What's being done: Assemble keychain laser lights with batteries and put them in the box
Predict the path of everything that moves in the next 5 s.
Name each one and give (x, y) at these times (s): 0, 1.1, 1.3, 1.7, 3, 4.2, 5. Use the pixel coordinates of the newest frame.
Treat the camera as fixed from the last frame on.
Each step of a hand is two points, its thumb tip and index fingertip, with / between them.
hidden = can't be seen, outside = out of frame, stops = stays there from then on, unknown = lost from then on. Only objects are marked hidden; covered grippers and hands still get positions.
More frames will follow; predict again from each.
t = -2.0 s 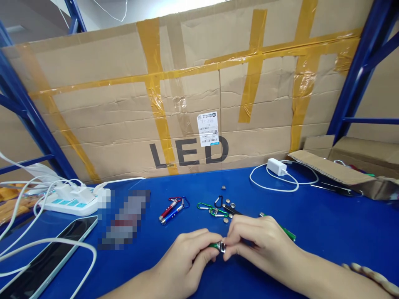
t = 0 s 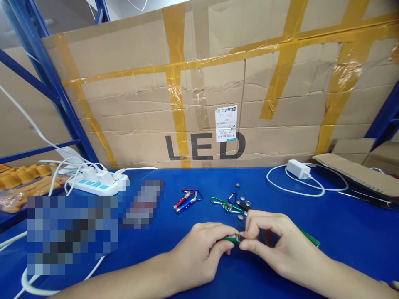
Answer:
green laser pointer front section: (232, 239) (231, 236) (229, 231) (229, 230) (234, 240) (230, 241) (230, 232)
small silver laser cap: (239, 238) (239, 232) (239, 231) (236, 227) (241, 240) hidden (238, 230)
left hand: (230, 240)/(242, 252) (231, 237)/(249, 234) (230, 235)/(246, 232) (228, 233)/(243, 230) (229, 240)/(242, 246) (231, 242)/(237, 249) (229, 236)/(240, 230)
right hand: (235, 237)/(253, 250) (232, 240)/(252, 242) (233, 232)/(245, 232) (246, 230)/(236, 222) (247, 233)/(248, 251) (232, 245)/(254, 251) (242, 235)/(236, 227)

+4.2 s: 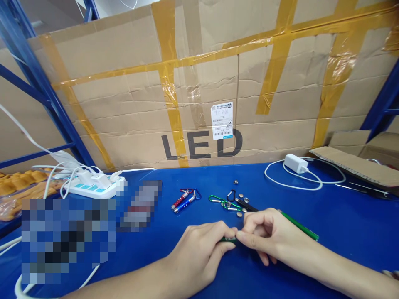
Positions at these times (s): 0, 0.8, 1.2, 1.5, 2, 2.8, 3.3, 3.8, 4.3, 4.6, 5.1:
green laser pointer front section: (228, 239) (228, 231) (229, 236) (231, 240) (229, 239) (229, 239) (230, 237) stops
small silver laser cap: hidden (235, 228) (237, 235) (240, 239) (239, 238) (236, 238) hidden hidden hidden hidden hidden
left hand: (229, 241)/(236, 248) (227, 234)/(238, 228) (227, 238)/(239, 243) (228, 242)/(242, 248) (228, 238)/(231, 248) (228, 237)/(232, 248) (230, 239)/(242, 240) (229, 238)/(246, 235) (229, 237)/(244, 236) (229, 238)/(244, 237) (229, 239)/(242, 241)
right hand: (230, 244)/(252, 249) (240, 233)/(234, 225) (242, 232)/(240, 244) (242, 233)/(243, 249) (238, 236)/(252, 252) (229, 243)/(248, 246) (230, 243)/(250, 246) (229, 241)/(249, 246) (230, 241)/(250, 248) (229, 239)/(249, 246) (229, 237)/(251, 245)

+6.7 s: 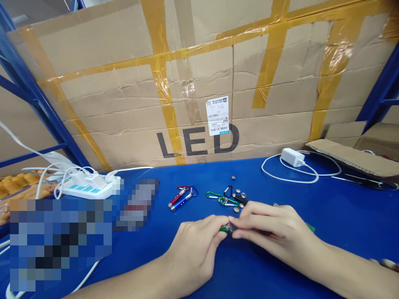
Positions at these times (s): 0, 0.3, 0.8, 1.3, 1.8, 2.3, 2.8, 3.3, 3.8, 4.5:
green laser pointer front section: (224, 228) (226, 228) (228, 239) (227, 239) (226, 234) (223, 226) (227, 243) (230, 246) (230, 243) (222, 231)
small silver laser cap: (231, 227) (232, 227) (236, 239) (235, 239) (234, 232) (233, 225) (242, 245) (242, 247) (241, 244) (234, 231)
left hand: (220, 230)/(234, 229) (222, 231)/(236, 231) (225, 240)/(241, 245) (225, 241)/(239, 245) (226, 235)/(241, 232) (225, 228)/(235, 229) (231, 246)/(240, 245) (233, 249)/(244, 249) (231, 245)/(246, 243) (225, 232)/(238, 234)
right hand: (236, 232)/(234, 231) (237, 231)/(235, 232) (237, 237)/(241, 249) (229, 241)/(248, 250) (227, 241)/(245, 241) (229, 234)/(246, 235) (239, 265)/(252, 240) (240, 273)/(254, 245) (236, 264)/(254, 244) (246, 224)/(242, 235)

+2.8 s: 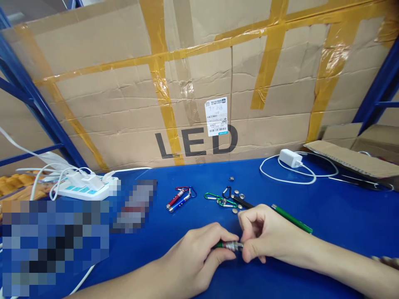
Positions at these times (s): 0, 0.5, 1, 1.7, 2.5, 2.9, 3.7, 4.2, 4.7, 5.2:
green laser pointer front section: (226, 245) (228, 248) (228, 245) (221, 233) (228, 248) (227, 246) (223, 243) (219, 238) (218, 242) (217, 242)
small silver laser cap: (240, 247) (240, 249) (239, 246) (233, 233) (240, 252) (238, 249) (233, 244) (235, 239) (237, 234) (239, 229)
left hand: (229, 248)/(239, 247) (232, 251)/(242, 250) (230, 247)/(244, 244) (223, 233)/(236, 236) (231, 251)/(245, 259) (230, 248)/(242, 256) (232, 245)/(236, 249) (234, 240)/(231, 236) (236, 245)/(231, 237) (238, 246)/(232, 238)
right hand: (237, 267)/(250, 242) (238, 276)/(252, 247) (234, 266)/(252, 245) (244, 226)/(240, 237) (252, 248)/(250, 257) (242, 244)/(248, 260) (228, 253)/(242, 252) (227, 231)/(238, 228) (229, 225)/(233, 233) (225, 237)/(231, 232)

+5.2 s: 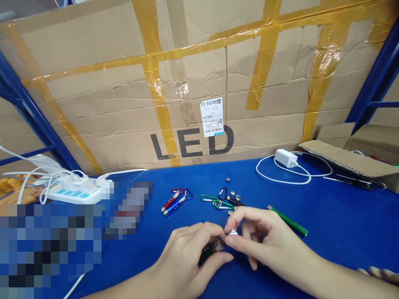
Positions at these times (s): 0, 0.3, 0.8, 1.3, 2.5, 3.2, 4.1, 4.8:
green laser pointer front section: (211, 248) (211, 248) (211, 247) (207, 234) (213, 241) (212, 232) (213, 234) (220, 246)
small silver laser cap: (233, 233) (234, 234) hidden hidden (227, 241) (225, 232) (226, 234) (229, 244)
left hand: (231, 251)/(226, 243) (232, 250)/(227, 244) (232, 251)/(227, 242) (218, 233)/(219, 226) (224, 241)/(224, 243) (218, 233)/(228, 233) (220, 235)/(225, 236) (217, 246)/(225, 260)
right hand: (219, 242)/(226, 236) (218, 244)/(224, 237) (222, 244)/(232, 246) (225, 224)/(224, 226) (221, 242)/(227, 242) (225, 238)/(221, 227) (231, 231)/(230, 242) (237, 238)/(234, 255)

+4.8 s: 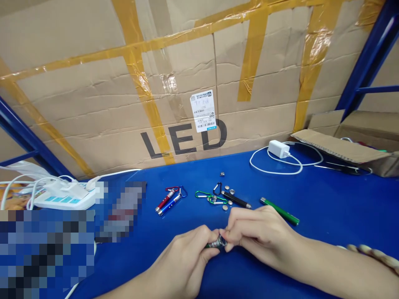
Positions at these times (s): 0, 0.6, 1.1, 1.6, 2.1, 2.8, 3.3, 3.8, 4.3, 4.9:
green laser pointer front section: (214, 243) (208, 235) (204, 235) (200, 232) (201, 230) (197, 221) (206, 229) (207, 231) (211, 243) (209, 232)
small silver laser cap: (223, 241) (223, 212) (228, 203) (232, 196) (235, 190) stops
small silver laser cap: (232, 192) (232, 192) (232, 192) (232, 186) (232, 178) (235, 174) (216, 214) (221, 232) (224, 241) (220, 231)
left hand: (211, 243)/(218, 257) (210, 235)/(217, 233) (210, 234)/(218, 225) (206, 232)/(213, 224) (208, 231)/(213, 224) (203, 220)/(210, 218) (210, 228)/(211, 231) (207, 230)/(209, 238) (213, 245)/(207, 262) (209, 233)/(213, 241)
right hand: (230, 234)/(228, 251) (222, 207)/(232, 214) (238, 184)/(238, 185) (233, 197)/(232, 197) (236, 180)/(226, 173) (230, 179)/(229, 172) (217, 213)/(217, 212) (216, 243)/(221, 233) (216, 248)/(226, 253) (214, 232)/(234, 257)

